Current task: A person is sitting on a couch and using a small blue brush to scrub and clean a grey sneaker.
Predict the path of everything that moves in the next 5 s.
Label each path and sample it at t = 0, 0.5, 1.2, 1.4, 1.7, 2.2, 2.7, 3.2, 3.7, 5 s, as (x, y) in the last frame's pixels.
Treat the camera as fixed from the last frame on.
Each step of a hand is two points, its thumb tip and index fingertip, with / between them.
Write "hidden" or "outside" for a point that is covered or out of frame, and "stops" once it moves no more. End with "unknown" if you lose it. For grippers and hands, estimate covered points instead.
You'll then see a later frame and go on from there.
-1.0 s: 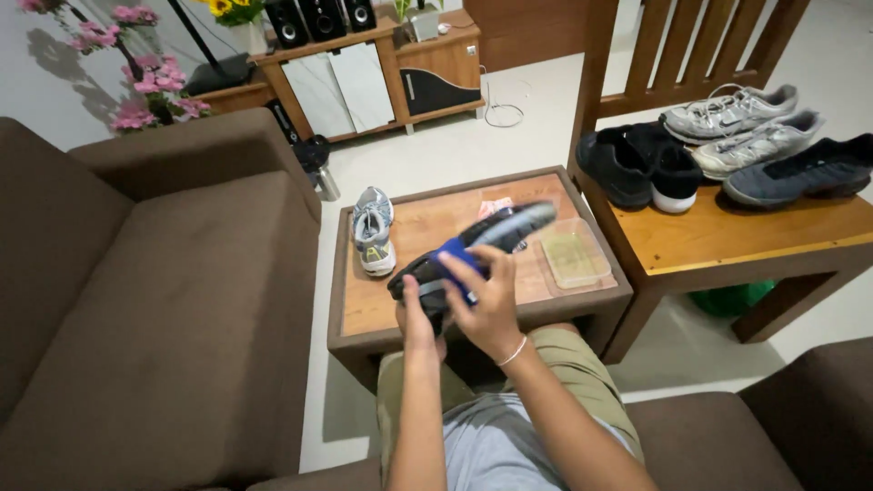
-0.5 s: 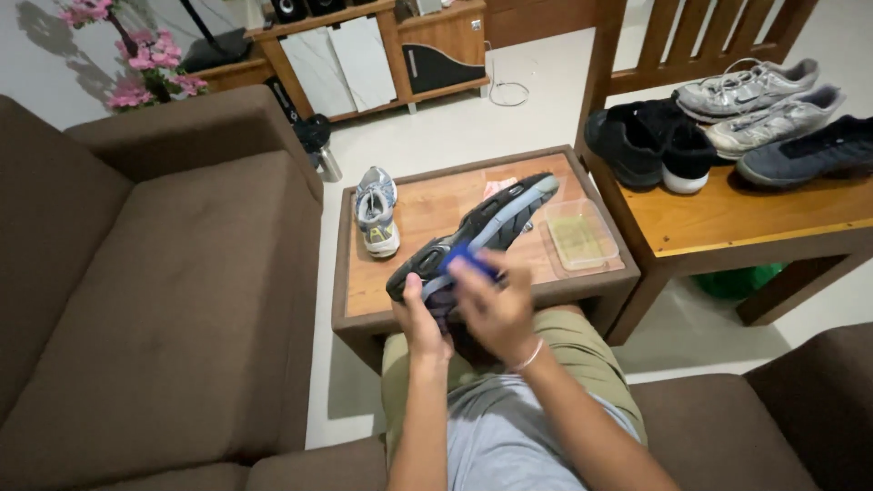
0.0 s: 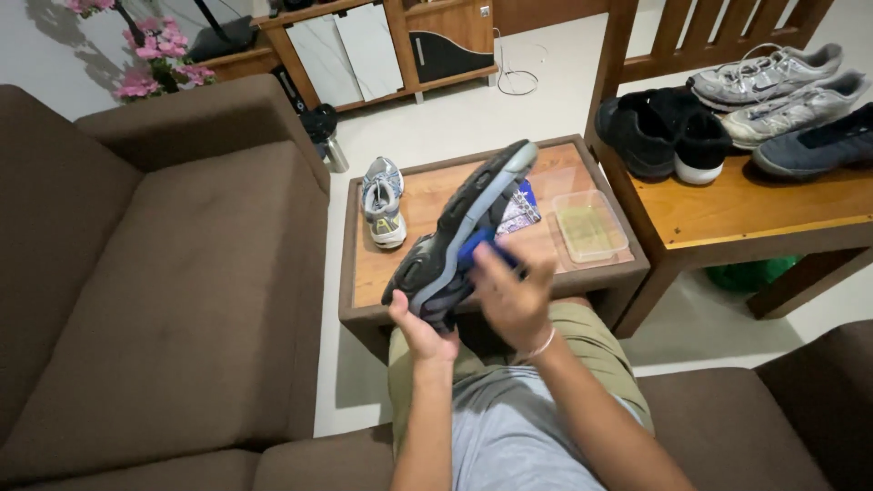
dark grey sneaker: (460, 239) (467, 253) (476, 248) (478, 256) (473, 259) (480, 259) (471, 260) (471, 255) stops
small blue brush: (483, 251) (508, 244) (478, 272) (551, 228) (534, 248) (552, 235) (564, 204) (492, 269) (482, 285) (529, 238)
left hand: (391, 288)/(420, 262) (415, 284)/(406, 264) (411, 292)/(411, 270) (409, 297)/(404, 275) (406, 297)/(402, 275) (407, 296)/(409, 273) (400, 302)/(408, 275) (410, 296)/(402, 275) (414, 290)/(410, 277) (407, 285)/(409, 268)
right hand: (478, 270)/(479, 252) (486, 262)/(492, 238) (475, 297)/(473, 277) (535, 242)/(549, 214) (518, 259)/(529, 234) (532, 246)/(545, 220) (544, 219)/(559, 190) (480, 284)/(479, 261) (478, 297)/(474, 277) (516, 246)/(524, 218)

